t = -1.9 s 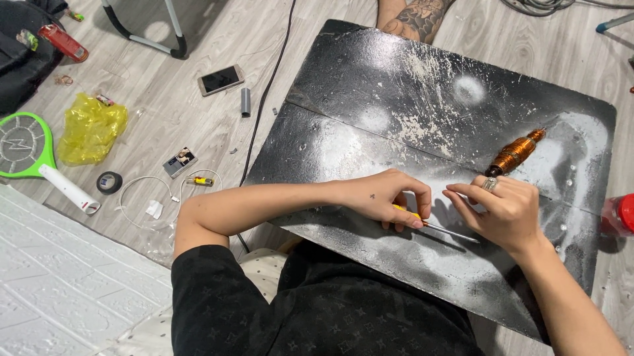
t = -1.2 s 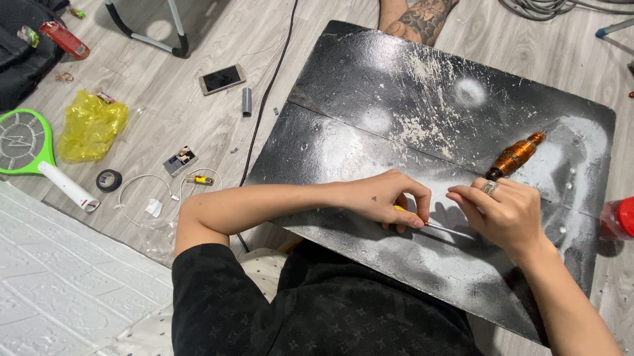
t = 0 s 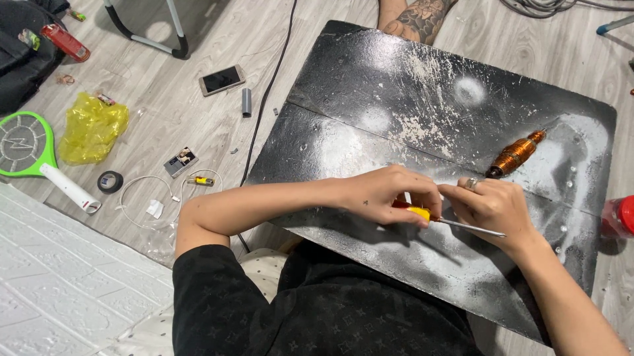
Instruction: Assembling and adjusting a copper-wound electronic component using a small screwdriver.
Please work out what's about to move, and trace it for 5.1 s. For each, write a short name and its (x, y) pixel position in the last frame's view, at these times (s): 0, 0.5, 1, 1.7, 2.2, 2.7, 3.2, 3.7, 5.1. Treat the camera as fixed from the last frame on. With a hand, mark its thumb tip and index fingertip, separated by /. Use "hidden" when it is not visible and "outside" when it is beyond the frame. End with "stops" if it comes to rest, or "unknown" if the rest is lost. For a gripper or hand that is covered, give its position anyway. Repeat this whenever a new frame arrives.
yellow and red screwdriver: (428, 216) (422, 215) (425, 212) (417, 214) (401, 210) (401, 210) (401, 210) (401, 210) (401, 216)
black power cable: (265, 99) (265, 99) (265, 99) (265, 99) (262, 109) (264, 105) (275, 98) (273, 96) outside
left hand: (423, 224)/(433, 217) (415, 220)/(419, 206) (427, 215)/(430, 203) (412, 214)/(418, 202) (244, 166)/(227, 167) (262, 135)/(254, 140) (251, 142)/(249, 152) (252, 143)/(248, 151) (399, 231)/(410, 216)
right hand: (456, 195)/(444, 190) (461, 188)/(449, 182) (455, 188)/(447, 183) (435, 206)/(434, 201) (430, 216)/(428, 212) (426, 213)/(422, 212) (428, 209)/(425, 208) (430, 210)/(427, 208) (428, 215)/(427, 216)

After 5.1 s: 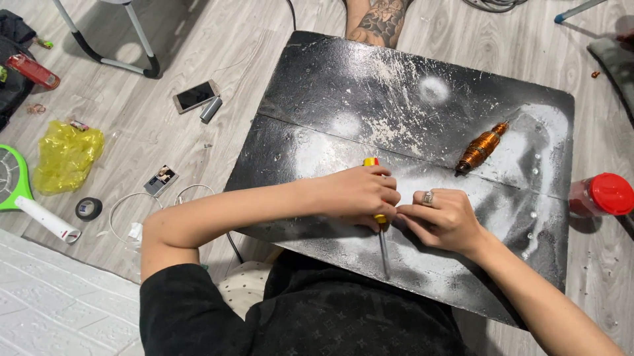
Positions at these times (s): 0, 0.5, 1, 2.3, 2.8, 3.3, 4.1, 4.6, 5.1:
yellow and red screwdriver: (379, 216) (388, 204) (386, 194) (395, 210) (395, 202) (393, 196) (393, 177) (397, 197) (396, 197)
left hand: (377, 230)/(387, 214) (395, 215)/(404, 198) (390, 195)/(390, 190) (403, 214)/(404, 206) (398, 208)/(406, 187) (399, 205)/(409, 187) (397, 182)/(406, 178) (400, 204)/(410, 191) (397, 206)/(412, 180)
right hand: (402, 212)/(402, 214) (418, 194)/(419, 197) (414, 198)/(419, 203) (419, 187)/(414, 187) (426, 182)/(428, 182) (424, 186)/(428, 188) (416, 192)/(411, 196) (422, 179)/(421, 174) (423, 182)/(427, 185)

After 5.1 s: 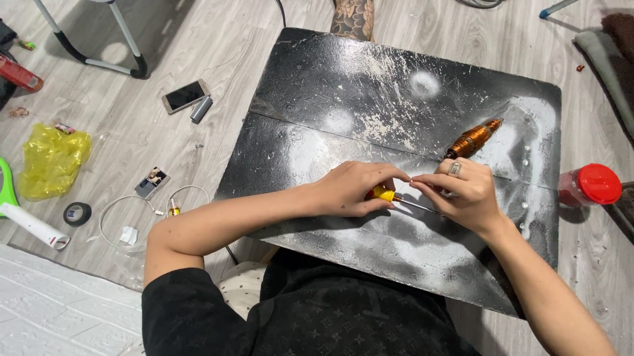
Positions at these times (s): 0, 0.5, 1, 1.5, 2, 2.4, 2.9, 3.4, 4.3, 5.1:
yellow and red screwdriver: (389, 196) (390, 171) (384, 163) (391, 211) (387, 209) (387, 208) (385, 207) (386, 208) (395, 212) (392, 212)
left hand: (391, 204)/(405, 178) (386, 178)/(385, 177) (387, 167)/(388, 166) (387, 217)/(390, 215) (385, 214)/(389, 213) (387, 215)/(388, 214) (385, 215)/(388, 212) (386, 215)/(389, 214) (391, 214)/(387, 214) (396, 212)/(399, 208)
right hand: (416, 180)/(420, 182) (420, 182)/(423, 184) (413, 189)/(407, 187) (414, 181)/(411, 178) (418, 180)/(416, 178) (417, 180)/(415, 181) stops

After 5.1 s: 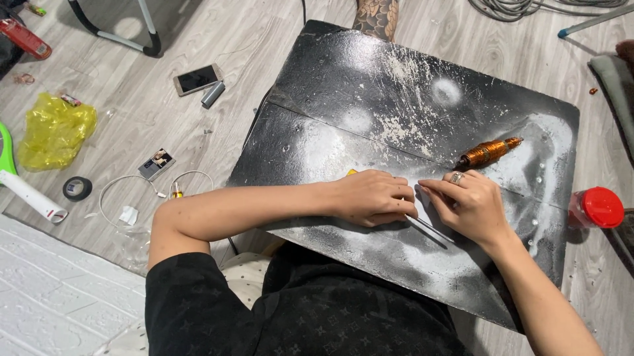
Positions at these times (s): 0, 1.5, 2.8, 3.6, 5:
yellow and red screwdriver: (403, 214) (403, 172) (402, 192) (398, 196) (413, 203)
left hand: (407, 214)/(410, 211) (398, 185)/(399, 177) (406, 198)/(408, 190) (402, 203)/(409, 190) (413, 208)/(419, 205)
right hand: (429, 188)/(428, 187) (426, 197)/(426, 200) (428, 198)/(424, 196) (434, 186)/(434, 189) (432, 190)/(424, 189)

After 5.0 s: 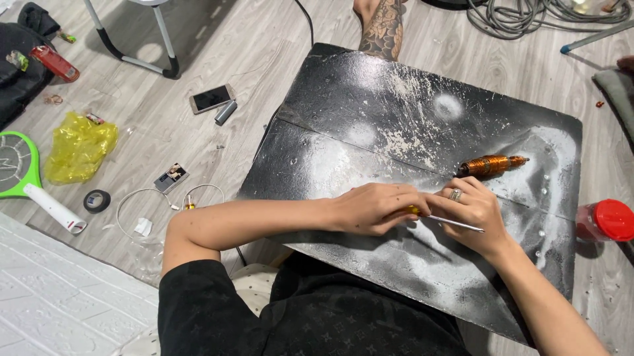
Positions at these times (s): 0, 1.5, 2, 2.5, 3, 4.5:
yellow and red screwdriver: (416, 212) (403, 210) (391, 191) (386, 176) (386, 173) (400, 208)
left hand: (416, 217)/(422, 214) (408, 216)/(406, 207) (402, 198)/(400, 194) (399, 177)/(397, 174) (395, 177)/(397, 172) (408, 216)/(409, 209)
right hand: (436, 200)/(428, 199) (426, 199)/(427, 200) (434, 196)/(434, 198) (431, 196)/(432, 201) (434, 195)/(436, 200) (418, 212)/(422, 212)

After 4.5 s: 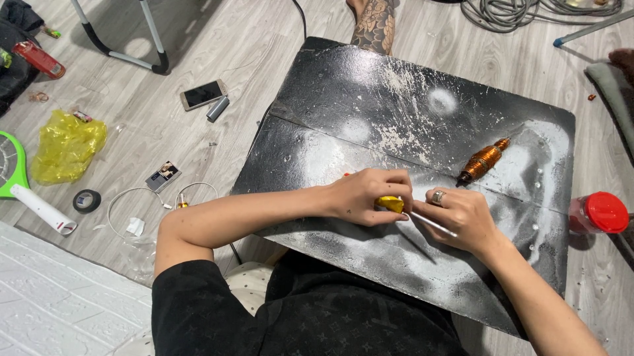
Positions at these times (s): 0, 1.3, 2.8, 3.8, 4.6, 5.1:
yellow and red screwdriver: (396, 206) (391, 175) (395, 192) (394, 182) (403, 210) (399, 201)
left hand: (405, 213)/(406, 207) (405, 175)/(403, 176) (407, 195)/(407, 186) (399, 195)/(399, 183) (406, 216)/(418, 216) (405, 208)/(409, 205)
right hand: (415, 209)/(419, 208) (431, 196)/(423, 195) (432, 191)/(432, 193) (424, 197)/(423, 198) (422, 195)/(418, 194) (423, 194)/(426, 194)

